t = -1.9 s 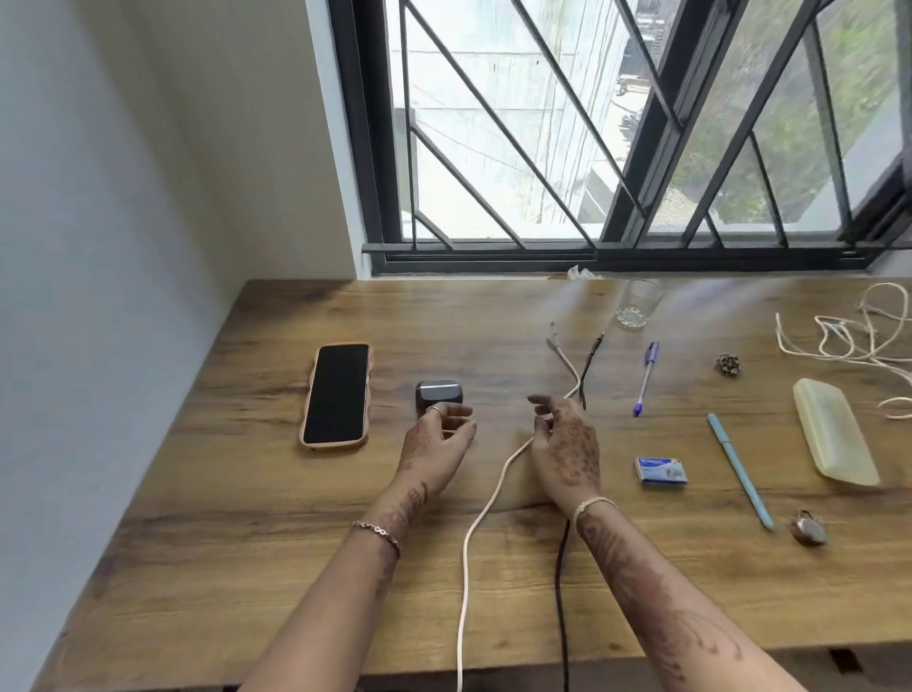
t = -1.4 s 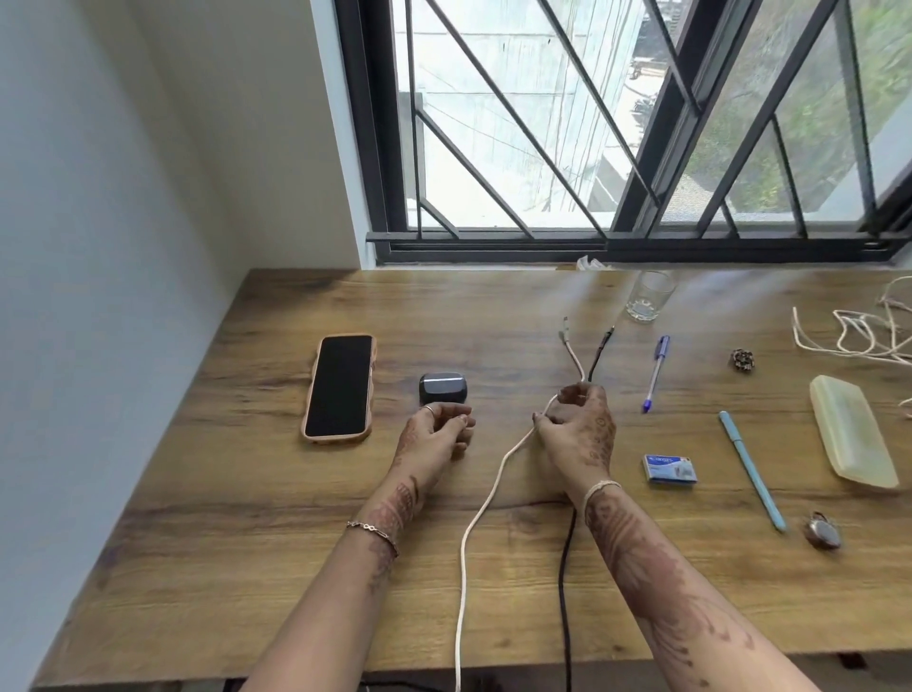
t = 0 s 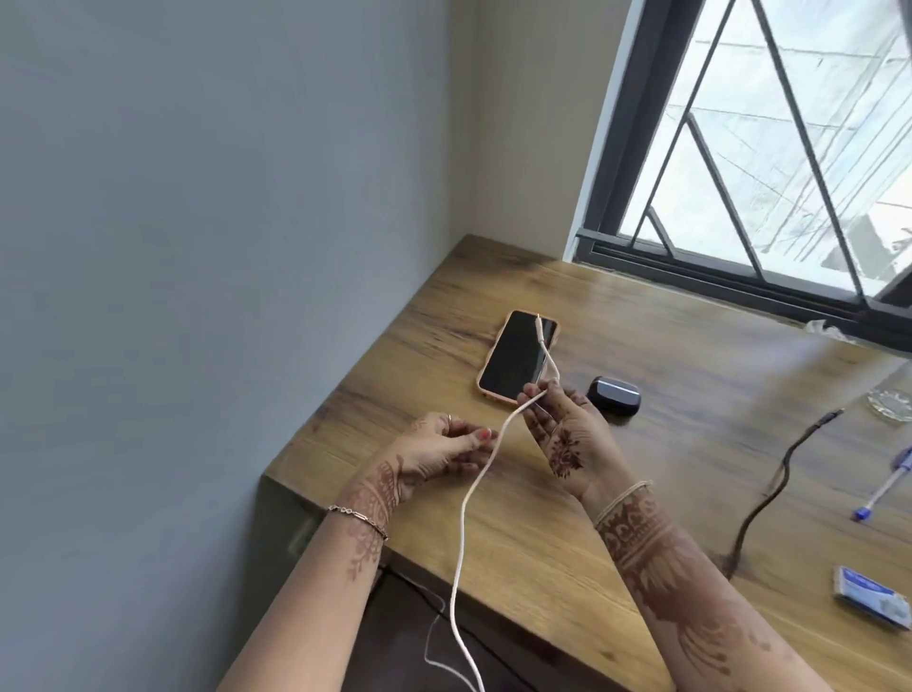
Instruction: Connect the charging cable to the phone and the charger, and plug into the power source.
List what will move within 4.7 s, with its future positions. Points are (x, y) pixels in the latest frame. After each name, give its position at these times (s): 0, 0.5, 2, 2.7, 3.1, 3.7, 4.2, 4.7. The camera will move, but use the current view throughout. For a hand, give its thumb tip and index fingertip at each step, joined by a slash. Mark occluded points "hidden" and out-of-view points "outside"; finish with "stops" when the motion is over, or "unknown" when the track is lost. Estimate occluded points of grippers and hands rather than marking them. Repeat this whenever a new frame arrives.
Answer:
white charging cable: (463, 521) (427, 521) (428, 525) (435, 533) (435, 535) stops
left hand: (489, 434)/(497, 438) (472, 365)/(475, 366) (466, 370)/(467, 370) (483, 396)/(481, 396) (488, 400)/(493, 397) (493, 396)/(494, 397) stops
right hand: (546, 383)/(537, 383) (467, 431)/(462, 434) (532, 382)/(536, 377) (521, 369)/(517, 376) (518, 369)/(515, 374) (514, 374)/(514, 377) stops

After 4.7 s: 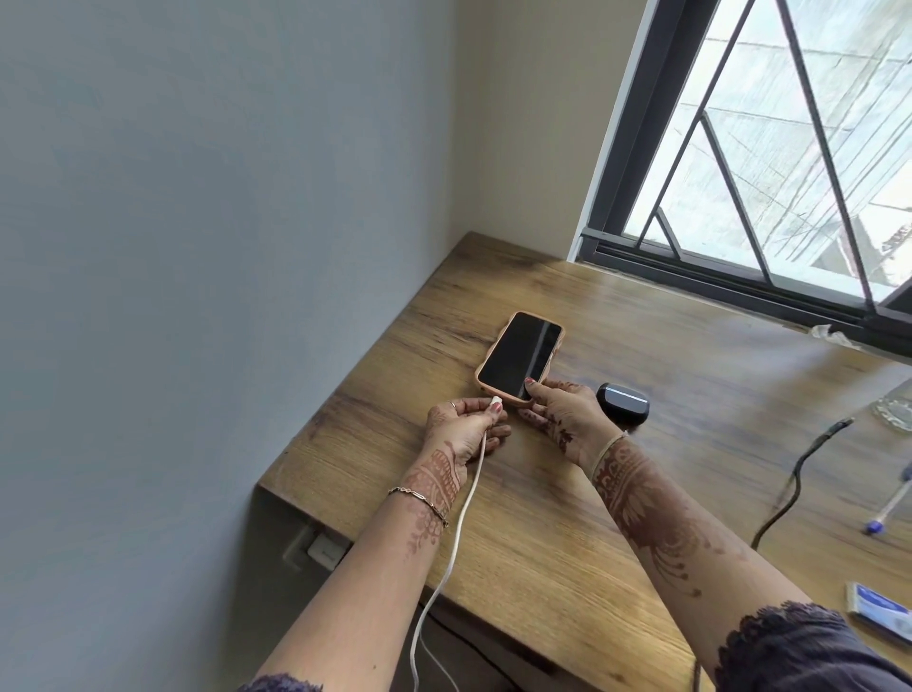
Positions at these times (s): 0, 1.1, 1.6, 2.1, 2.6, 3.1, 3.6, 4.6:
white charging cable: (452, 559) (457, 560) (456, 569) (460, 570) (454, 586) (511, 482) stops
black charging cable: (760, 534) (760, 534) (760, 534) (760, 534) (760, 534) (692, 643) (695, 659) (637, 672)
left hand: (504, 403)/(499, 404) (503, 404)/(491, 403) (505, 411)/(495, 417) (507, 406)/(493, 416) (506, 407)/(498, 410) (652, 445)/(647, 445) (733, 518)/(739, 514) (651, 475)/(650, 477)
right hand: (524, 382)/(522, 383) (521, 385)/(520, 385) (532, 387)/(524, 387) (535, 404)/(528, 401) (580, 425)/(575, 410) (772, 502)/(791, 491) (769, 529)/(781, 541) (635, 573)/(633, 560)

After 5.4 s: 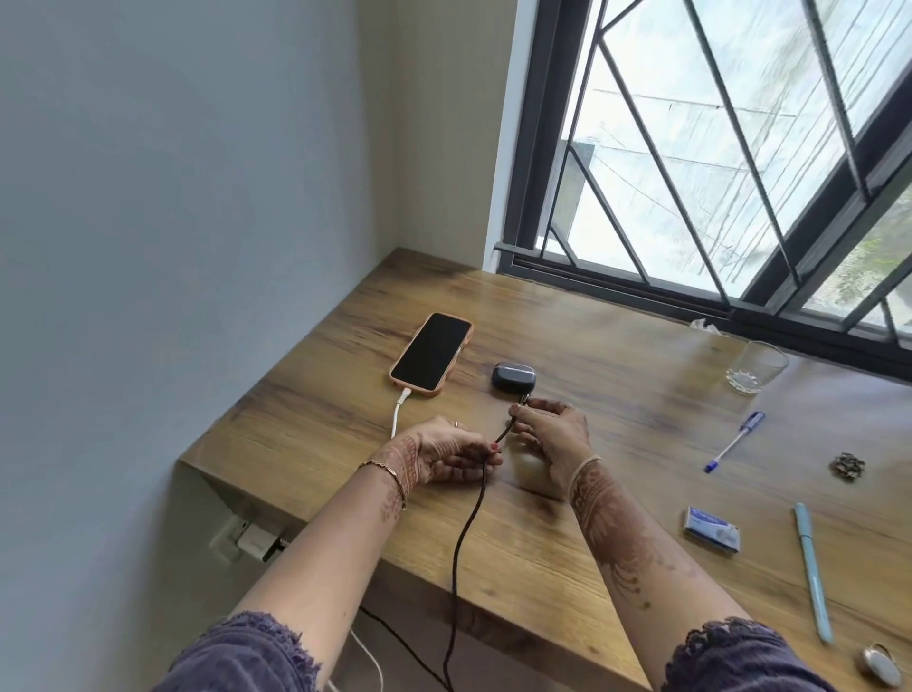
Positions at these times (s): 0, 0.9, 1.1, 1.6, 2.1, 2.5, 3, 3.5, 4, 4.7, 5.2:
black charging cable: (456, 559) (486, 541) (486, 529) (483, 532) (476, 534) (475, 533) (477, 534) (472, 535) (470, 537) (468, 540) (456, 580)
left hand: (500, 444)/(496, 448) (517, 399)/(493, 388) (518, 393)/(499, 375) (517, 400)/(502, 383) (516, 399)/(498, 390) (518, 397)/(498, 387) (517, 400)/(493, 387) (512, 408)/(488, 396) (514, 411)/(493, 399) (516, 396)/(499, 399) (430, 421)/(422, 412)
right hand: (506, 409)/(521, 408) (535, 380)/(541, 366) (526, 370)/(531, 373) (534, 367)/(532, 371) (532, 370)/(531, 377) (533, 370)/(531, 376) (525, 374)/(523, 378) (529, 372)/(528, 375) (528, 375)/(527, 376) (543, 369)/(541, 367) (489, 402)/(487, 393)

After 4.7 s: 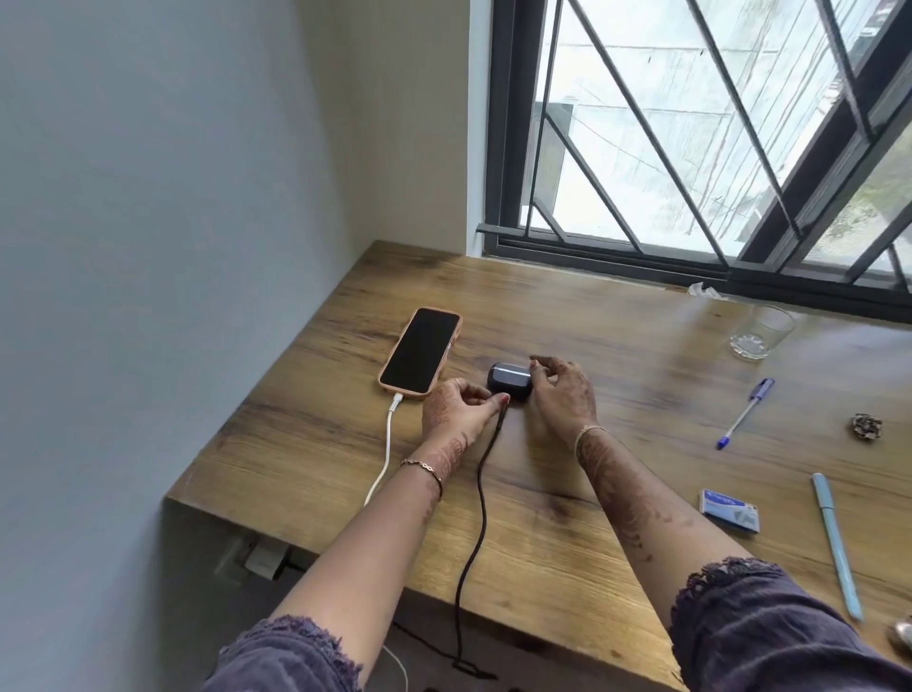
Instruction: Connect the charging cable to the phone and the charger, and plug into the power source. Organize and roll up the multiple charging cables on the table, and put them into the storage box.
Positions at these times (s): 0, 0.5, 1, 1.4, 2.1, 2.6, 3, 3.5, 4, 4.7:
left hand: (510, 395)/(493, 400) (422, 434)/(412, 425) (247, 597)/(239, 597) (206, 655)/(218, 624) (230, 622)/(247, 582) (232, 611)/(249, 582) (185, 653)/(206, 611) (157, 612)/(188, 574) (277, 513)/(294, 490) (373, 383)/(378, 373)
right hand: (536, 362)/(534, 359) (482, 407)/(480, 396) (294, 576)/(289, 567) (240, 644)/(271, 600) (258, 561)/(259, 566) (266, 563)/(270, 567) (234, 630)/(255, 591) (238, 615)/(235, 582) (366, 505)/(359, 483) (429, 391)/(435, 374)

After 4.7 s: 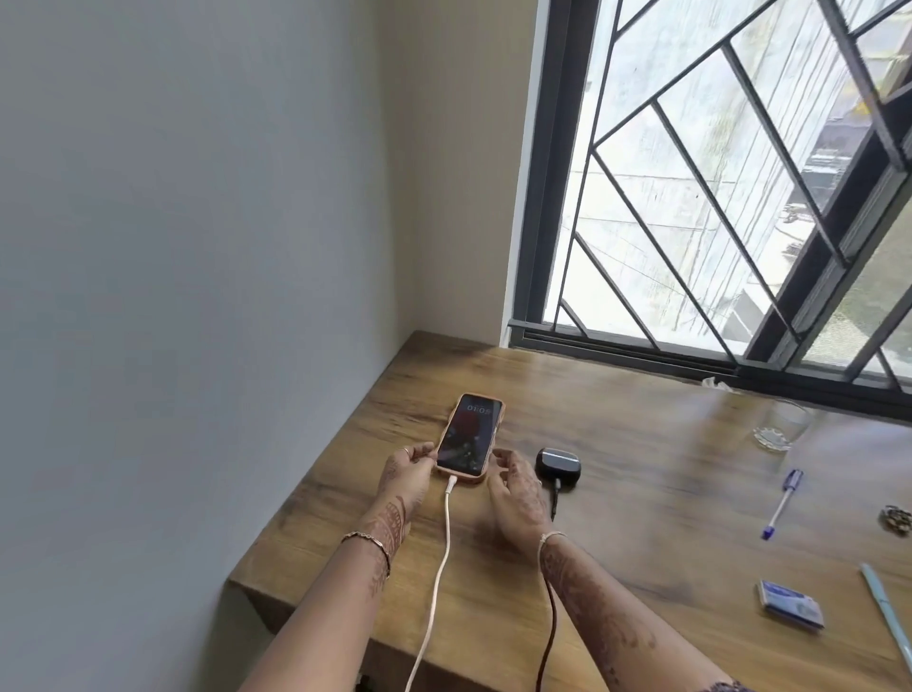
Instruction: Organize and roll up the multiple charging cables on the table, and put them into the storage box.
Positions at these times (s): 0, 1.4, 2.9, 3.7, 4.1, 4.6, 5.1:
left hand: (433, 459)/(439, 449) (440, 439)/(444, 426) stops
right hand: (489, 468)/(490, 452) (496, 444)/(496, 442) (485, 445)/(487, 437) stops

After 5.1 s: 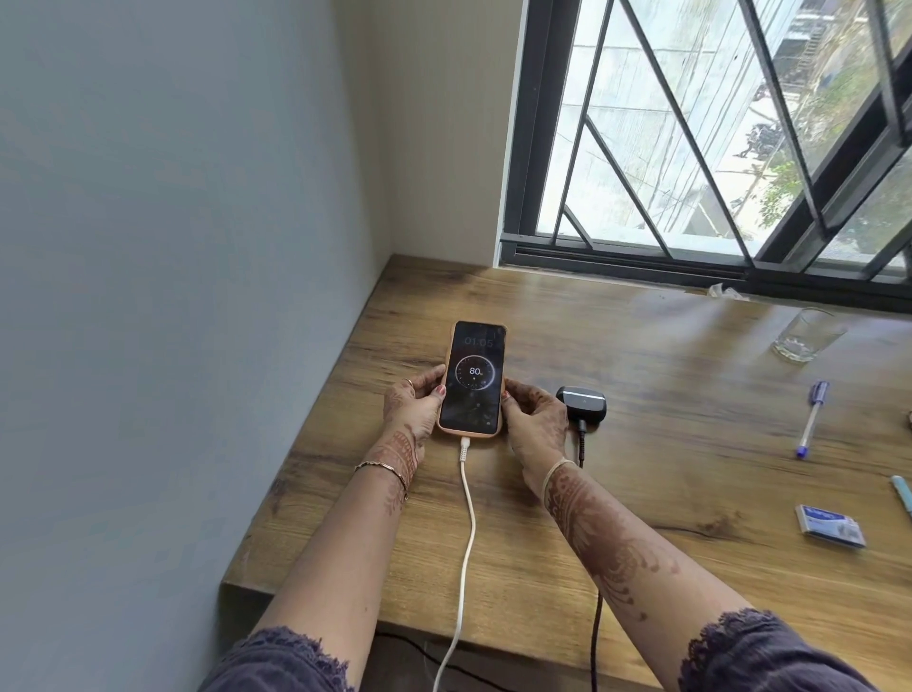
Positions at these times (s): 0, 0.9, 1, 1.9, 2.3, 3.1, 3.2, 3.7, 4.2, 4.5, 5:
left hand: (443, 394)/(443, 373) (445, 388)/(447, 376) (445, 387)/(448, 376) (441, 391)/(440, 375) (439, 403)/(439, 379) (550, 409)/(548, 391) (558, 407)/(555, 389) (561, 411)/(555, 383) (567, 414)/(562, 383) stops
right hand: (500, 392)/(501, 382) (503, 393)/(500, 383) (504, 392)/(500, 383) (496, 396)/(497, 386) (513, 404)/(515, 384) (613, 414)/(616, 398) (613, 408)/(613, 399) (607, 402)/(605, 388) (613, 403)/(607, 387) stops

